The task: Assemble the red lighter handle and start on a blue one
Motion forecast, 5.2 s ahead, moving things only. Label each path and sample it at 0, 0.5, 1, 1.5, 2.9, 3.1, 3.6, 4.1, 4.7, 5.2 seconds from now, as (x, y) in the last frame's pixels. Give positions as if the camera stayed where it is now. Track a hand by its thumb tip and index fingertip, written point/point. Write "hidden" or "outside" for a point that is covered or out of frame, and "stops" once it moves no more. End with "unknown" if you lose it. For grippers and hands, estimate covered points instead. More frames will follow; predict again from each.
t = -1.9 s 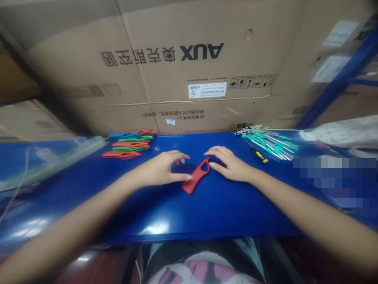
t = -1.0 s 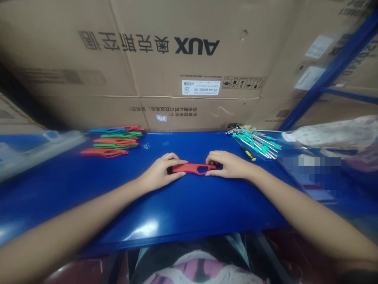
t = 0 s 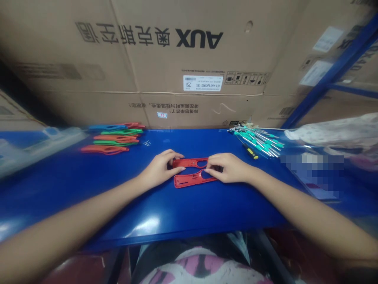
red lighter handle half-shell: (194, 179) (195, 179) (196, 168) (199, 168) (184, 175) stops
red lighter handle half-shell: (190, 163) (190, 165) (191, 157) (195, 156) (182, 159) stops
metal nozzle tube with wires and green collar: hidden hidden hidden hidden (231, 141) (232, 151) (239, 144) (246, 143) (232, 143) (212, 154)
left hand: (185, 167)/(184, 159) (188, 188)/(193, 170) (186, 178)/(192, 161) (186, 175)/(195, 164) (178, 176)/(184, 166) (183, 175)/(190, 160) (184, 175)/(191, 166) (182, 176)/(189, 166) (180, 179)/(188, 171) (179, 180)/(184, 175)
right hand: (206, 171)/(211, 174) (207, 172)/(204, 169) (206, 163)/(204, 163) (213, 148)/(212, 148) (228, 141)/(230, 141) (230, 151)/(231, 151) (239, 147)/(239, 147) (246, 146)/(246, 143) (221, 143)/(233, 153) (212, 155)/(212, 163)

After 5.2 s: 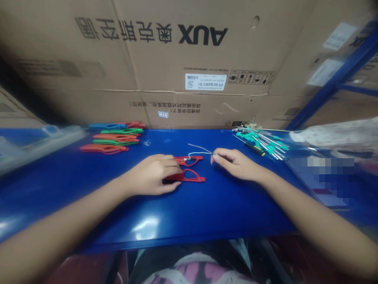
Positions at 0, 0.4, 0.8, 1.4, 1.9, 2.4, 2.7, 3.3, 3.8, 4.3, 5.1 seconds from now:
metal nozzle tube with wires and green collar: (214, 155) (214, 160) (213, 166) (213, 165) (211, 168) (208, 176) (208, 178) (209, 179) (210, 181) (211, 177) (209, 174)
left hand: (179, 182)/(184, 177) (188, 174)/(189, 166) (187, 173)/(192, 171) (185, 174)/(193, 170) (183, 168)/(189, 163) (179, 170)/(183, 170) (179, 172)/(184, 171) (178, 172)/(183, 171) (179, 173)/(183, 172) (178, 174)/(181, 173) (177, 172)/(179, 173)
right hand: (214, 156)/(213, 165) (210, 160)/(225, 169) (209, 167)/(222, 174) (211, 166)/(216, 171) (209, 173)/(210, 171) (209, 178)/(206, 179) (209, 178)/(208, 180) (209, 181)/(209, 182) (209, 185)/(207, 182) (206, 182)/(207, 178) (207, 177)/(207, 176)

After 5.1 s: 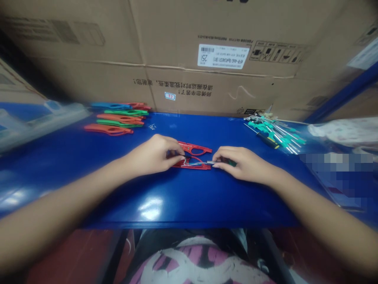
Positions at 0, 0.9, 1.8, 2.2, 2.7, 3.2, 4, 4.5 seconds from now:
left hand: (183, 159)/(186, 159) (181, 161)/(185, 162) (185, 162)/(187, 163) (184, 162)/(187, 163) (186, 162)/(188, 164) (186, 162)/(188, 164) (180, 167)/(189, 164) (187, 168)/(194, 164)
right hand: (215, 166)/(214, 165) (214, 168)/(211, 170) (208, 165)/(211, 166) (212, 164)/(204, 163) (203, 168)/(203, 165) (205, 166)/(207, 167) (207, 172)/(209, 169) (208, 166)/(207, 166)

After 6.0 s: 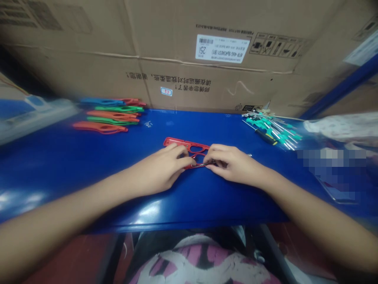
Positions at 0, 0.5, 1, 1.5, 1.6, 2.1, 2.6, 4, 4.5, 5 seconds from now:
metal nozzle tube with wires and green collar: (216, 163) (214, 162) (213, 162) (213, 162) (213, 162) (214, 162) (218, 160) (239, 167) stops
small green plastic trigger: hidden hidden hidden hidden hidden hidden hidden hidden (260, 122) (234, 126)
right hand: (209, 166)/(205, 167) (207, 166)/(204, 167) (207, 165)/(206, 166) (209, 166)/(207, 167) (209, 166)/(206, 167) (210, 165)/(208, 166) (215, 163)/(212, 161) (263, 124)/(260, 118) (255, 124)/(258, 124) (233, 125)/(234, 122)

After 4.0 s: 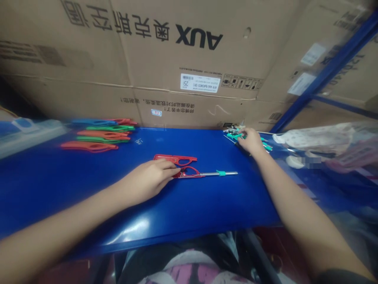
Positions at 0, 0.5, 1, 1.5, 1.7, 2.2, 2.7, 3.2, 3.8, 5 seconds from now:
small green plastic trigger: hidden (238, 137) (215, 142) (197, 152) (196, 157) (191, 166) (189, 169) (189, 173) (188, 174) (185, 175)
left hand: (173, 177)/(182, 174) (174, 177)/(183, 174) (170, 179)/(181, 176) (186, 171)/(190, 164) (188, 168)/(190, 159) (188, 172)/(188, 171) (184, 169)/(184, 171) (179, 178)/(180, 174) (180, 180)/(182, 174) (179, 181)/(182, 175)
right hand: (240, 138)/(237, 133) (235, 138)/(237, 139) (214, 141)/(216, 138) (196, 157)/(195, 152) (194, 162)/(193, 156) (189, 170)/(190, 167) (197, 172)/(194, 173) (195, 174)/(195, 176) (195, 175)/(194, 178) (194, 177)/(194, 183)

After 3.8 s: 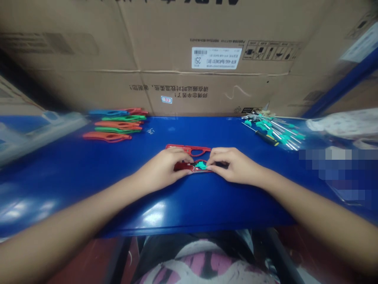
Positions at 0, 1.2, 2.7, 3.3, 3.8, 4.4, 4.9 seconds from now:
left hand: (192, 171)/(195, 165) (192, 173)/(194, 166) (192, 173)/(197, 168) (195, 172)/(197, 174) (193, 172)/(196, 171) (193, 171)/(200, 166) (194, 171)/(196, 174)
right hand: (209, 167)/(207, 170) (208, 169)/(208, 175) (211, 171)/(212, 172) (214, 170)/(213, 167) (214, 166)/(209, 163) (269, 126)/(270, 121) (264, 123)/(265, 119)

